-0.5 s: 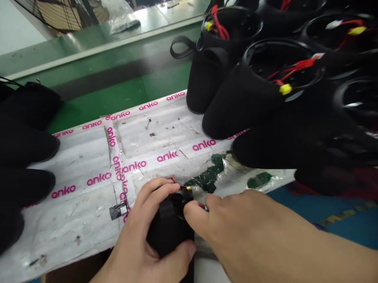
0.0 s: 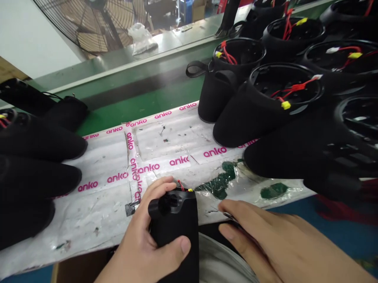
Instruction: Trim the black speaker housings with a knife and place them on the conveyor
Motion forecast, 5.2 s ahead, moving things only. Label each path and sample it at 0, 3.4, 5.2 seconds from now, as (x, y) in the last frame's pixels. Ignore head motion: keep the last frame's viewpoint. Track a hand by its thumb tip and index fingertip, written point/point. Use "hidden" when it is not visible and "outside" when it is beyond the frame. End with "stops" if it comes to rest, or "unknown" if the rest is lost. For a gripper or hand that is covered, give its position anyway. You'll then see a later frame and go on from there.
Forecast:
black speaker housing: (175, 234) (178, 226) (181, 220)
blue-handled utility knife: (230, 219) (220, 224) (213, 213)
left hand: (188, 235)/(173, 187) (168, 192)/(174, 180) (179, 218)/(188, 186)
right hand: (221, 223)/(210, 207) (197, 230)/(199, 219) (221, 218)/(207, 216)

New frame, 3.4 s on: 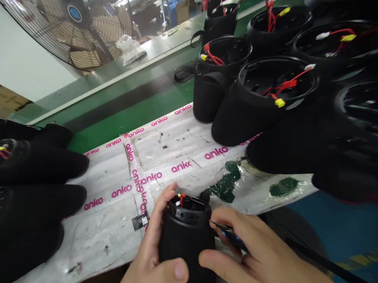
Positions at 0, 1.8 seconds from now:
black speaker housing: (187, 240) (188, 232)
blue-handled utility knife: (229, 234) (221, 221)
left hand: (172, 203)/(177, 188) (187, 229)/(192, 194)
right hand: (207, 242)/(206, 231) (231, 226)/(215, 225)

